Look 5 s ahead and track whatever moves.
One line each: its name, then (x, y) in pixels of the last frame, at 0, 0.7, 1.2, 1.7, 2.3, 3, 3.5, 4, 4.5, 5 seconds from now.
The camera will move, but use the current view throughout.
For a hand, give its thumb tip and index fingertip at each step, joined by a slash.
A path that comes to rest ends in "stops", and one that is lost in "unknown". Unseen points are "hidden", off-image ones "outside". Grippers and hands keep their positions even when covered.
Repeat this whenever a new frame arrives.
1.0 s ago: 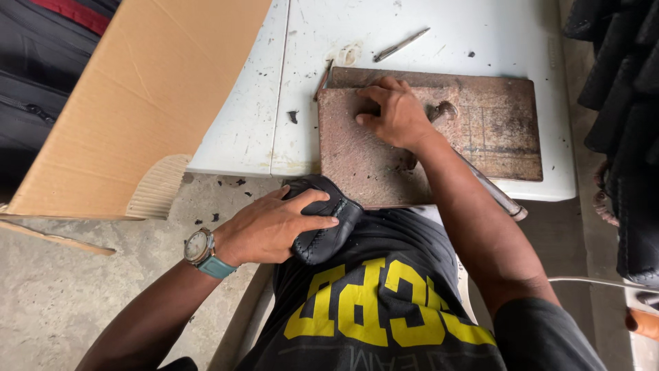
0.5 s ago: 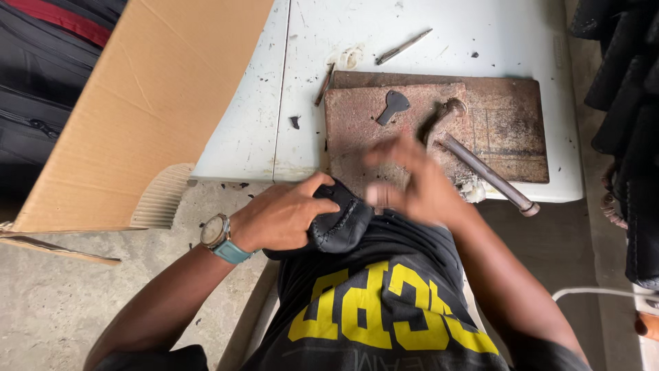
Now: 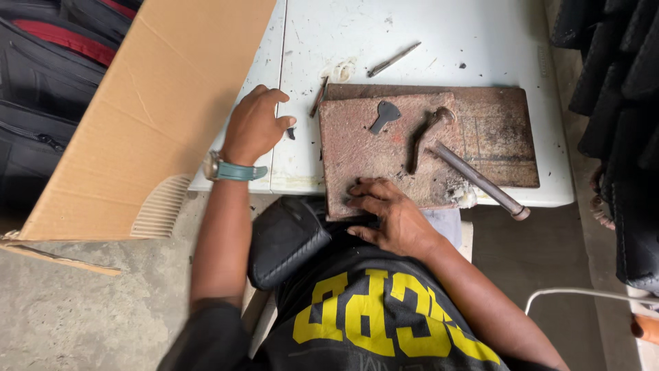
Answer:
black stitched leather pouch: (286, 240) (297, 253) (295, 275) (300, 276) (324, 220) (328, 221) (333, 216) (325, 217) (325, 208) (325, 209)
thin rusty metal punch: (319, 96) (319, 96) (319, 96) (319, 96) (319, 96) (319, 96) (319, 96) (319, 96) (309, 102) (299, 108)
left hand: (294, 120)/(285, 99) (288, 128)/(292, 113) (311, 276)/(325, 230) (310, 260)/(307, 241) (320, 197)/(306, 173) (347, 191)/(340, 168) (348, 186)/(338, 174) (344, 176)/(345, 170) (314, 95)/(321, 82) (290, 104)/(304, 100)
right hand: (352, 232)/(350, 203) (325, 244)/(313, 238) (328, 288)/(308, 282) (333, 271)/(334, 263) (350, 218)/(366, 205) (368, 206)/(386, 186) (346, 246)/(339, 227) (348, 245)/(346, 225) (349, 242)/(342, 214) (349, 244)/(342, 217)

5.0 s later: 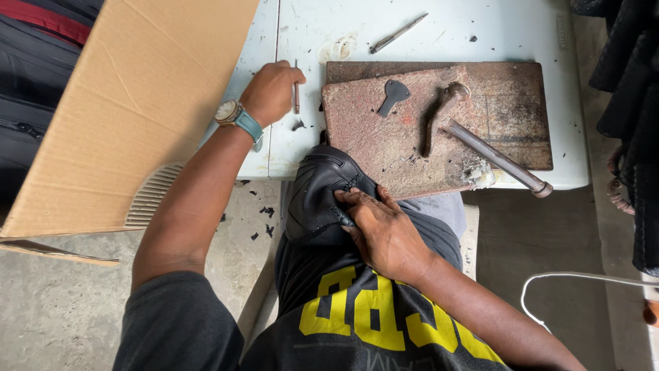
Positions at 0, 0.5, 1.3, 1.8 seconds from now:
black stitched leather pouch: (325, 196) (323, 206) (329, 207) (330, 210)
thin rusty metal punch: (297, 89) (342, 145) (335, 148) (339, 152)
left hand: (287, 84)/(302, 80) (343, 150)/(345, 155) (347, 159)/(342, 159) (354, 168)/(340, 164)
right hand: (351, 232)/(344, 204) (352, 232)/(347, 207) (348, 235)/(349, 214) (376, 223)/(378, 201)

